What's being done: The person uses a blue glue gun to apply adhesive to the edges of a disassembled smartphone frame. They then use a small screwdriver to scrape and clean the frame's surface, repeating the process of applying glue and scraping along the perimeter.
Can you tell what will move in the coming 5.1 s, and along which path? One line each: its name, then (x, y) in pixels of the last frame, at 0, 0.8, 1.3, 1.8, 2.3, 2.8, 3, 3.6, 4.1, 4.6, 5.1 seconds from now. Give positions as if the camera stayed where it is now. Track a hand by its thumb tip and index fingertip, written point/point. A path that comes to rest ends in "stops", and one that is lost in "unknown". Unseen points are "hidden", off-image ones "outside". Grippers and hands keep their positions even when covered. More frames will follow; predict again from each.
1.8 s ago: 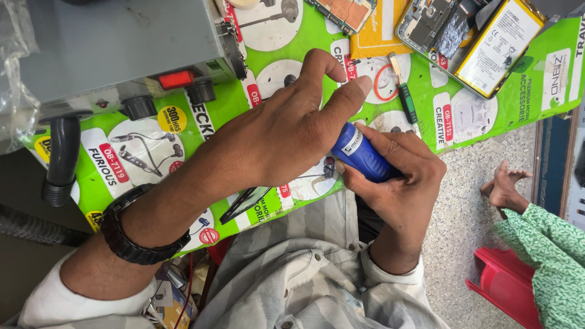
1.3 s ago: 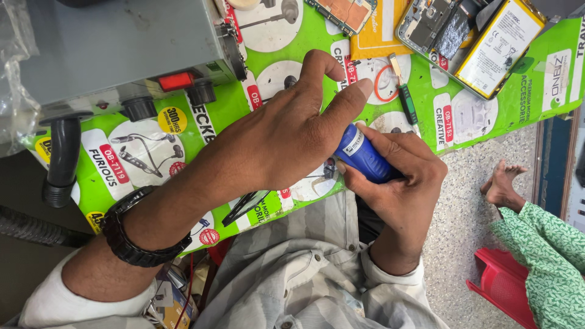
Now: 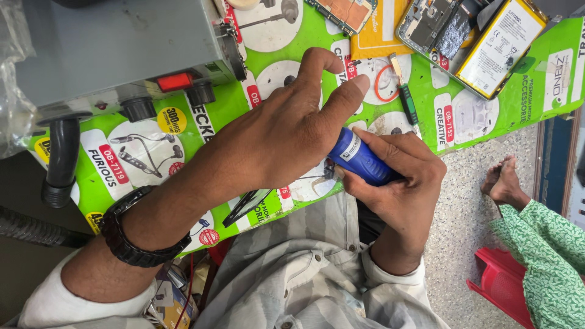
blue cylindrical electric glue tool: (363, 159) (383, 157) (401, 143) (400, 143) (400, 141) (397, 141) (398, 141) (396, 142) (397, 145) (367, 153) (364, 151)
smartphone frame with silver plate: (249, 203) (305, 130) (334, 140) (337, 140) (342, 152) (338, 145) (340, 147) (336, 138) (331, 142) (304, 162) (295, 171)
left hand: (329, 119)/(364, 73) (325, 15)/(367, 43) (318, 14)/(388, 64) (307, 8)/(380, 53) (315, 16)/(393, 68) (311, 12)/(388, 59) (311, 12)/(391, 62) (293, 4)/(381, 38) (322, 28)/(377, 60) (331, 109)/(354, 64) (331, 110)/(357, 55)
right hand: (345, 175)/(363, 131) (368, 168)/(386, 130) (392, 148)/(412, 116) (391, 147)/(411, 116) (391, 147)/(410, 115) (390, 146)/(409, 115) (391, 147)/(409, 115) (390, 147)/(409, 116) (389, 148)/(409, 116) (352, 161)/(374, 122) (348, 160)/(371, 122)

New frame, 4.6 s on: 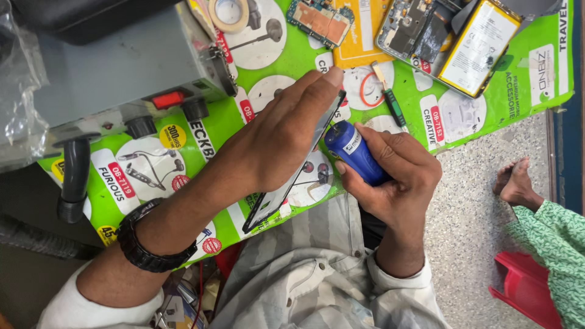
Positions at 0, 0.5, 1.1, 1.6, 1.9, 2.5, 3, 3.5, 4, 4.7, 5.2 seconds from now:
smartphone frame with silver plate: (297, 165) (289, 175) (289, 169) (287, 169) (286, 171) (285, 169) (285, 169) (284, 168) (284, 169) (282, 166) (274, 162)
left hand: (320, 114)/(337, 71) (320, 115)/(339, 63) (332, 79)/(336, 72) (335, 81)/(347, 86) (334, 89)/(344, 85) (335, 77)/(353, 115) (340, 76)/(353, 121) (340, 76)/(353, 123) (337, 82)/(358, 102) (329, 72)/(360, 93) (317, 65)/(356, 82)

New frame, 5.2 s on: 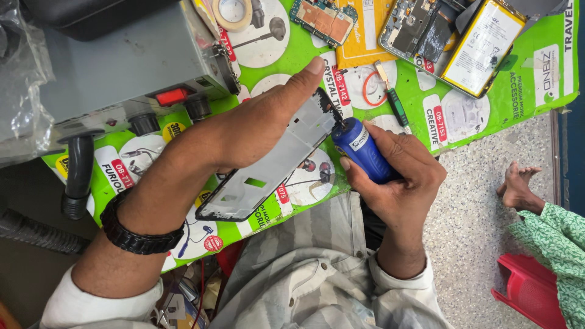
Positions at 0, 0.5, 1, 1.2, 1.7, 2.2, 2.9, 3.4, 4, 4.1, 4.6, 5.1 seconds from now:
blue cylindrical electric glue tool: (364, 152) (366, 157) (369, 166) (369, 171) (364, 176) (361, 174) (364, 168) (369, 163) (359, 158) (356, 158) stops
smartphone frame with silver plate: (272, 159) (263, 163) (255, 174) (249, 179) (241, 186) (239, 185) (257, 170) (278, 149) (277, 170) (279, 172) (252, 199) (251, 198)
left hand: (314, 64)/(355, 82) (308, 63)/(341, 76) (310, 81)/(339, 101) (313, 89)/(334, 107) (314, 103)/(303, 143) (312, 103)/(289, 151) (319, 83)/(313, 134) (315, 61)/(348, 71) (321, 98)/(322, 88) (319, 116)/(341, 77) (317, 137)/(354, 87) (314, 135)/(350, 85)
right hand: (348, 162)/(369, 125) (350, 170)/(366, 129) (353, 184)/(364, 138) (354, 190)/(361, 144) (349, 193)/(352, 151) (349, 194)/(351, 152) (352, 185)/(359, 142) (356, 179)/(366, 138) (342, 169)/(359, 133) (341, 171)/(357, 133) stops

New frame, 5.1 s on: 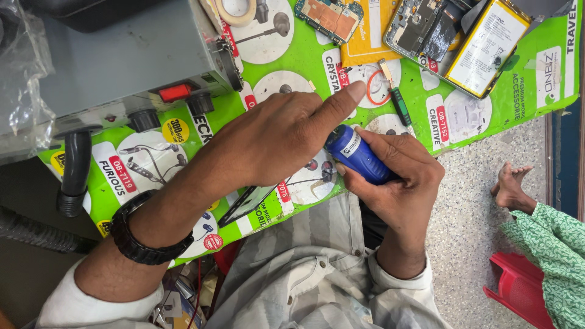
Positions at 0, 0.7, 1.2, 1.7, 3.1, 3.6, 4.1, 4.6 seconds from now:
blue cylindrical electric glue tool: (359, 156) (362, 154) (361, 156) (355, 161) (360, 159) (361, 160) (388, 155) (400, 157)
smartphone frame with silver plate: (256, 197) (280, 177) (281, 177) (267, 191) (297, 165) (295, 158) (314, 144) (337, 167)
left hand: (321, 132)/(361, 82) (331, 107)/(314, 118) (339, 100)/(343, 107) (322, 126)/(365, 77) (341, 77)/(352, 89) (334, 70)/(339, 116) (312, 35)/(372, 53) (283, 14)/(402, 102)
right hand: (343, 168)/(363, 131) (346, 167)/(366, 130) (343, 169)/(365, 131) (336, 173)/(356, 136) (344, 170)/(362, 133) (345, 171)/(363, 135) (372, 167)/(390, 129) (377, 168)/(399, 127)

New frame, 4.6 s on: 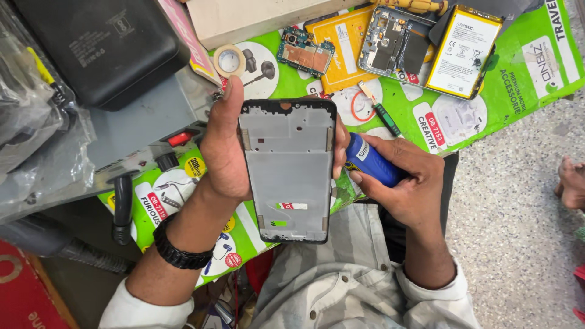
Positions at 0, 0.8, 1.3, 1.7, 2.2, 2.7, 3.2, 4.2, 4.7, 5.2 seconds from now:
blue cylindrical electric glue tool: (373, 162) (369, 163) (370, 160) (384, 149) (381, 162) (376, 166) (376, 165) (363, 155) stops
smartphone frame with silver plate: (290, 170) (287, 145) (278, 140) (280, 140) (279, 157) (296, 166) (299, 153) (278, 180) (273, 184) (273, 198)
small green-handled screwdriver: (380, 111) (380, 111) (380, 111) (380, 111) (380, 111) (380, 111) (380, 111) (380, 111) (370, 114) (381, 217)
left hand: (224, 76)/(328, 113) (207, 74)/(307, 90) (178, 89)/(293, 96) (185, 87)/(287, 78) (171, 183)/(287, 107) (191, 182)/(296, 115) (199, 147)/(293, 98) (288, 96)/(317, 127) (289, 101)/(327, 107) (300, 135)/(312, 109)
right hand: (356, 176)/(364, 137) (355, 179)/(363, 140) (354, 175)/(361, 138) (378, 153)/(407, 113) (361, 176)/(366, 151) (367, 171)/(366, 165) (374, 167)/(366, 163) (385, 136)/(399, 117) (383, 140)/(390, 127) (350, 214)/(367, 204)

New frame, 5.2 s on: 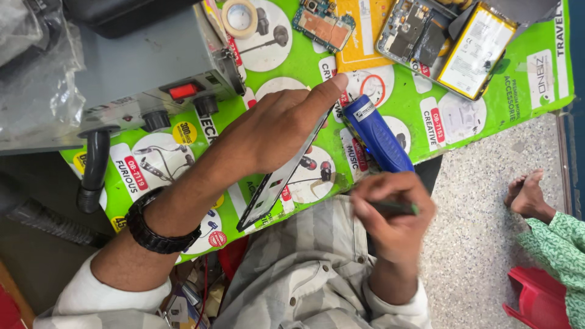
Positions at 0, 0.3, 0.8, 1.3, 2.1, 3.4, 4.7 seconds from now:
smartphone frame with silver plate: (282, 174) (277, 184) (272, 189) (255, 206) (267, 197) (264, 196) (250, 213)
small green-handled screwdriver: (388, 207) (366, 192) (348, 208) (347, 207) (352, 208) (346, 209) (345, 211)
left hand: (324, 108)/(341, 81) (329, 127)/(348, 99) (330, 104)/(337, 142) (315, 153)/(336, 117) (323, 136)/(339, 109) (320, 133)/(337, 112) (319, 151)/(339, 104)
right hand: (359, 200)/(379, 193) (346, 177)/(362, 176) (330, 190)/(348, 200) (333, 192)/(345, 200) (340, 195)/(359, 204) (333, 194)/(350, 205) (330, 196)/(349, 208)

